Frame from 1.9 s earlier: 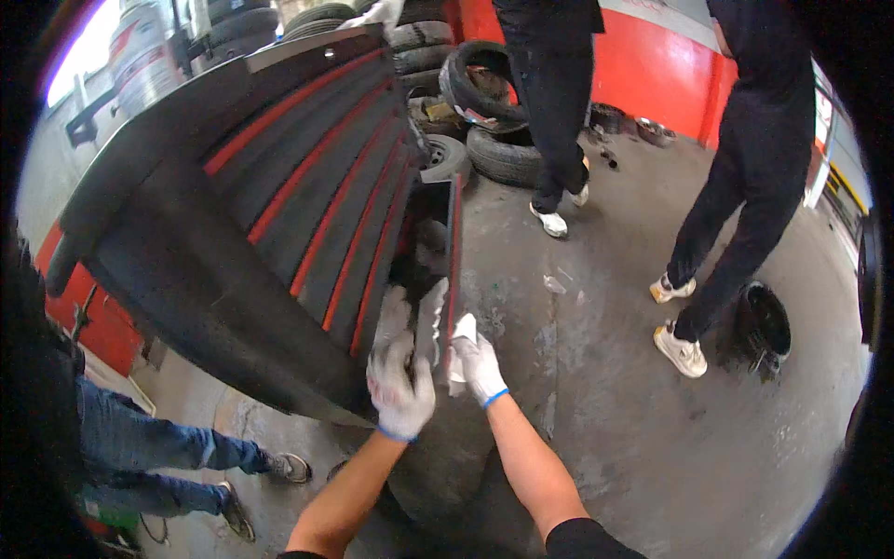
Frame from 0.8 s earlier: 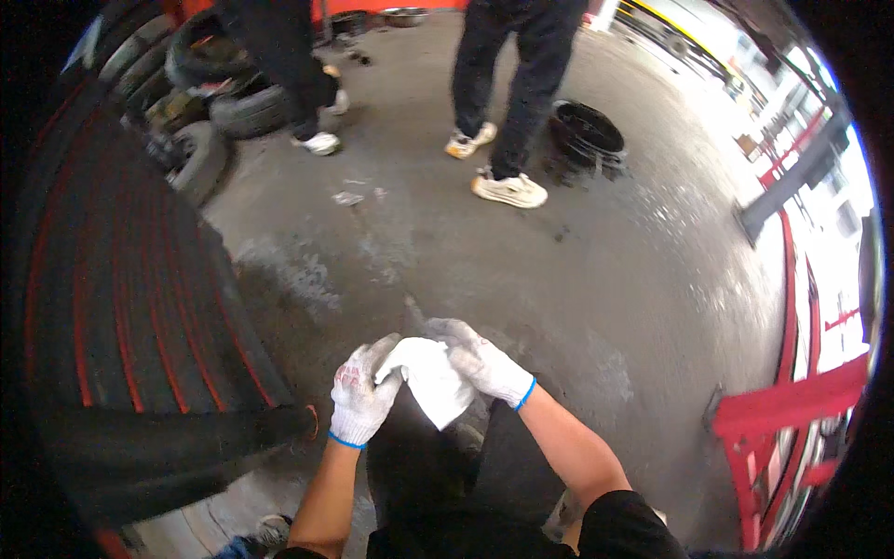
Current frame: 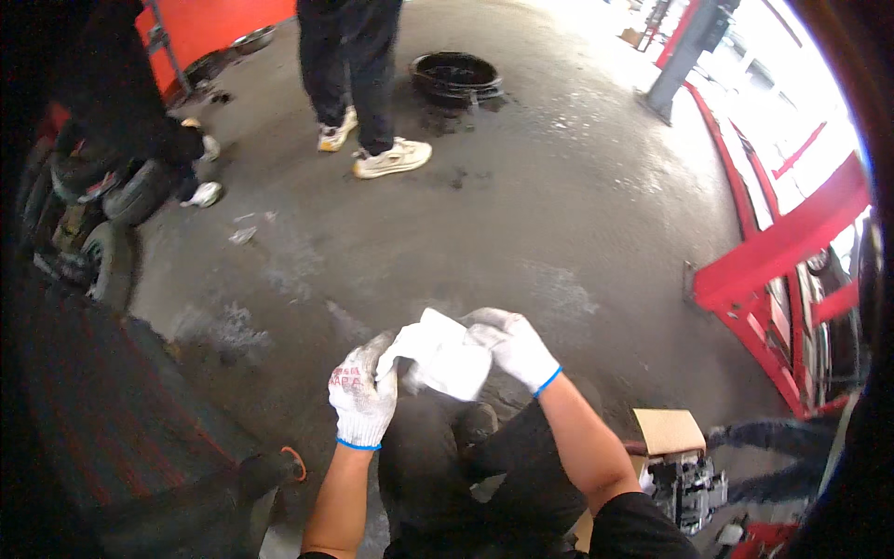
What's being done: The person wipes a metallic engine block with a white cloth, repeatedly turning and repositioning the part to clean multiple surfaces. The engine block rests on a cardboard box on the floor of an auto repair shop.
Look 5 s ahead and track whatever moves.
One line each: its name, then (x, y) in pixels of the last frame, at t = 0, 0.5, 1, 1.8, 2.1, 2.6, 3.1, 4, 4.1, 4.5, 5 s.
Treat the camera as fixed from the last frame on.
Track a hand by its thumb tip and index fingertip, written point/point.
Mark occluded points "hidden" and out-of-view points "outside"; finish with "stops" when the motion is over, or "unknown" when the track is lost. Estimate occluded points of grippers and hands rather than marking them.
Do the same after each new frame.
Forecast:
white paper wipe: (440, 354) (383, 286) (527, 186) (611, 316) (609, 394) (596, 397) (629, 391) (624, 441) stops
torn piece of white paper wipe: hidden hidden hidden (646, 314) (658, 413) outside (659, 539) (700, 509) (704, 509) (700, 515) (684, 524)
left hand: (390, 355)/(387, 337) (341, 279)/(338, 261) (476, 167)/(491, 161) (617, 327)/(602, 322) (611, 405)/(598, 405) (599, 405)/(595, 417) (641, 393)/(637, 395) (645, 449)/(639, 432) stops
right hand: (466, 330)/(462, 320) (392, 283)/(373, 283) (579, 190)/(566, 182) (641, 314)/(646, 322) (658, 408)/(653, 421) outside (658, 553)/(656, 558) (700, 516)/(702, 511) (706, 516)/(705, 512) (701, 521)/(695, 521) (686, 529)/(682, 529)

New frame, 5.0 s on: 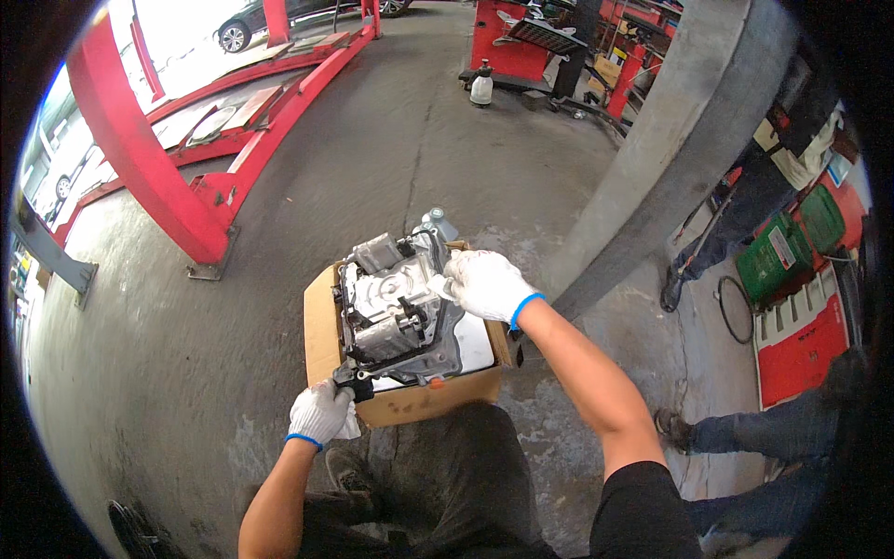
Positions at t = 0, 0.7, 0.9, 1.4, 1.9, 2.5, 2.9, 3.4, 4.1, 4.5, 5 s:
white paper wipe: (346, 422) (349, 425) (350, 424) (351, 423) (355, 426) (355, 426) (366, 416) (353, 424) stops
torn piece of white paper wipe: (443, 286) (454, 250) (435, 240) (428, 239) (425, 243) (447, 259) (463, 226) (458, 276) (449, 277) (450, 240) (456, 280)
left hand: (349, 391)/(333, 399) (349, 393)/(333, 400) (351, 392)/(334, 400) (353, 391)/(336, 399) (354, 393)/(339, 401) (355, 393)/(341, 400) (366, 384)/(352, 392) (353, 393)/(336, 401) (356, 391)/(342, 397) stops
right hand: (449, 286)/(453, 280) (468, 239)/(457, 228) (445, 232)/(449, 218) (432, 233)/(438, 224) (428, 240)/(436, 238) (440, 252)/(448, 259) (461, 215)/(464, 216) (454, 266)/(452, 268) (445, 271)/(459, 267) (446, 236)/(456, 235) (452, 273)/(461, 277)

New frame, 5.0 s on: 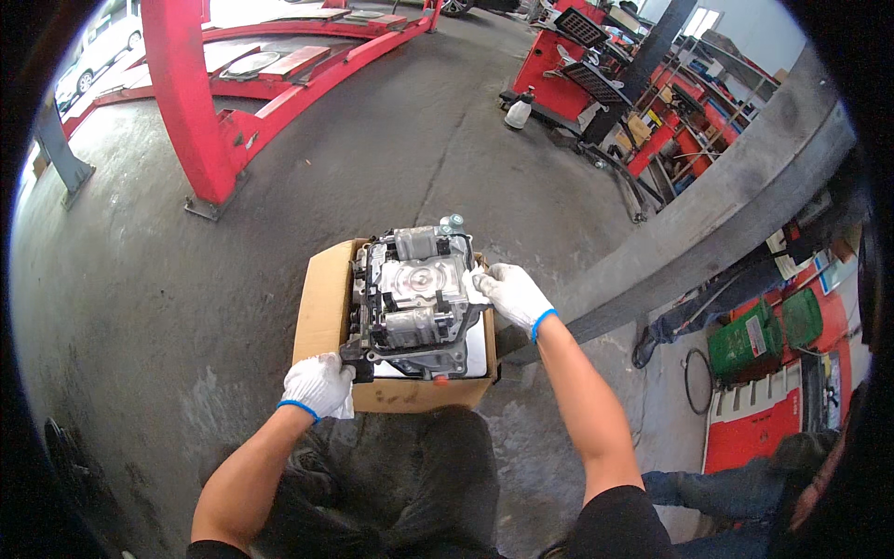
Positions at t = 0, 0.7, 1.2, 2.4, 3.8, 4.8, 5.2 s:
torn piece of white paper wipe: (475, 286) (474, 288) (473, 282) (481, 301) (417, 352) (376, 359) (441, 376)
right hand: (475, 279)/(479, 285) (481, 285)/(488, 279) (472, 285)/(483, 289) (482, 296)/(481, 305) (422, 359)/(426, 350) (386, 371)/(385, 357) (445, 387)/(447, 372)

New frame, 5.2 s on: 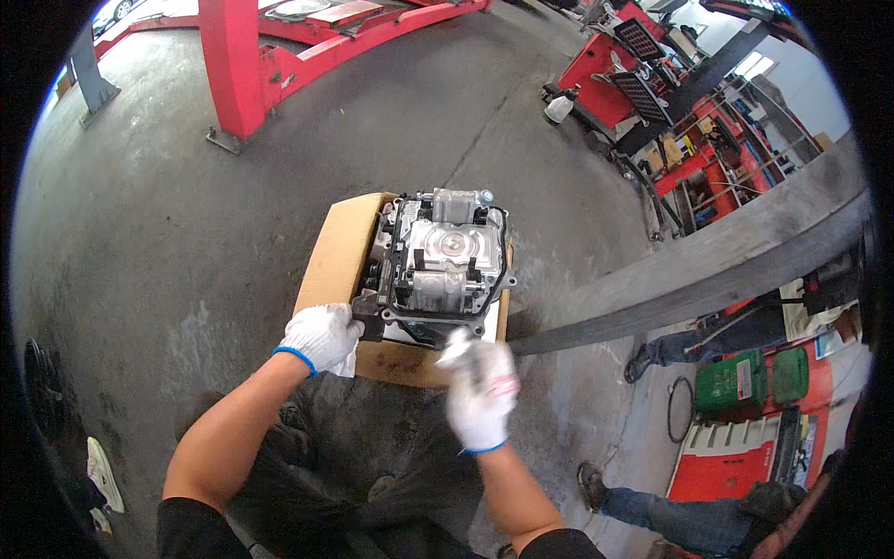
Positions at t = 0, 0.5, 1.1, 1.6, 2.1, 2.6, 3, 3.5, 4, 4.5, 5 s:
white paper wipe: (344, 363) (348, 364) (327, 333) (329, 299) (345, 316) (340, 268) (378, 203) (481, 203) (493, 210) stops
torn piece of white paper wipe: (458, 349) (430, 342) (428, 379) (385, 380) hidden hidden hidden hidden hidden hidden hidden
left hand: (359, 326)/(337, 329) (364, 327)/(346, 330) (325, 337)/(333, 304) (319, 291)/(329, 261) (342, 312)/(350, 267) (344, 258)/(350, 239) (371, 190)/(386, 180) (490, 193)/(501, 195) (516, 220)/(500, 214) (493, 217)/(498, 216) (485, 212)/(495, 215)
right hand: (460, 362)/(466, 346) (440, 353)/(443, 342) (436, 374)/(421, 345) (384, 361)/(380, 349) (369, 350)/(369, 348) (466, 341)/(476, 328) (534, 315)/(541, 313) (521, 297)/(526, 307) (520, 273)/(515, 287) stops

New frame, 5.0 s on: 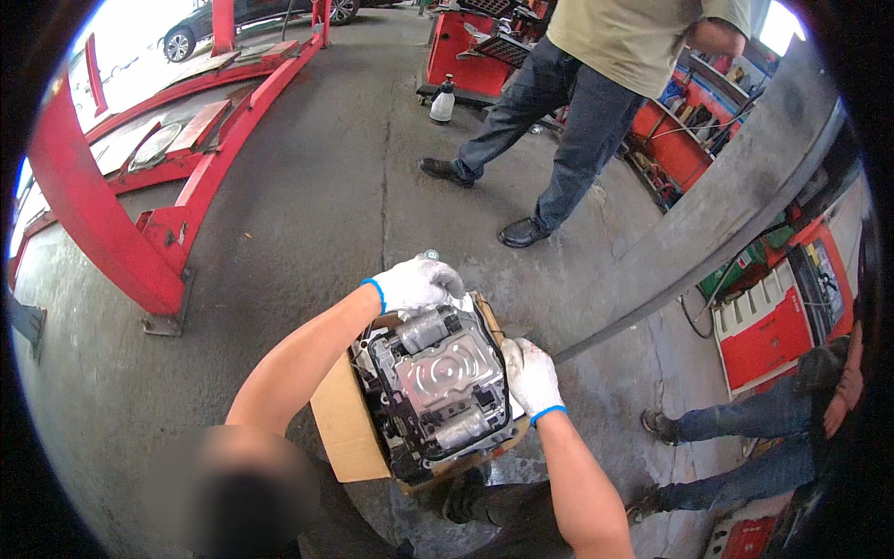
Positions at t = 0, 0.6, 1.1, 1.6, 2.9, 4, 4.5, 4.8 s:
white paper wipe: (454, 299) (418, 309) (454, 301) (415, 306) (383, 324) (335, 341) (330, 421) (344, 454)
left hand: (448, 302)/(457, 294) (424, 304)/(434, 306) (466, 300)/(459, 288) (452, 310)/(443, 305) (407, 327)/(413, 318) (326, 311)/(345, 301) (317, 422)/(324, 372) (340, 456)/(336, 398)
right hand: (506, 343)/(509, 348) (512, 342)/(514, 350) (510, 341)/(512, 351) (513, 341)/(513, 348) (525, 337)/(527, 341) (519, 336)/(523, 339) (555, 329)/(564, 318) (357, 449)/(360, 443)

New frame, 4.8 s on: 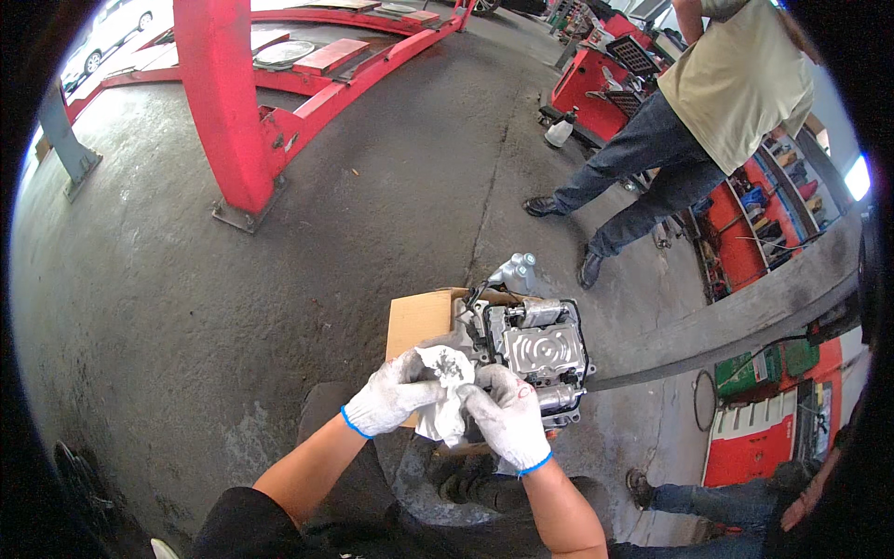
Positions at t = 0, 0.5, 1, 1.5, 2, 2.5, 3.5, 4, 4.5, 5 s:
white paper wipe: (444, 391) (431, 392) (423, 420) (411, 398) (405, 383) (429, 385) (482, 351) (481, 355) (466, 344) (465, 383)
left hand: (447, 390)/(451, 341) (415, 391)/(420, 358) (426, 412)/(428, 389) (402, 374)/(416, 367) (402, 383)/(406, 358) (423, 369)/(418, 353) (483, 353)/(479, 338) (488, 357)/(475, 359) (475, 348)/(459, 336) (482, 371)/(470, 363)
right hand: (463, 389)/(464, 385) (469, 376)/(472, 365) (444, 401)/(438, 383) (441, 418)/(429, 402) (430, 431)/(423, 414) (629, 355)/(633, 349) (600, 332)/(600, 334) (581, 319)/(578, 323) stops

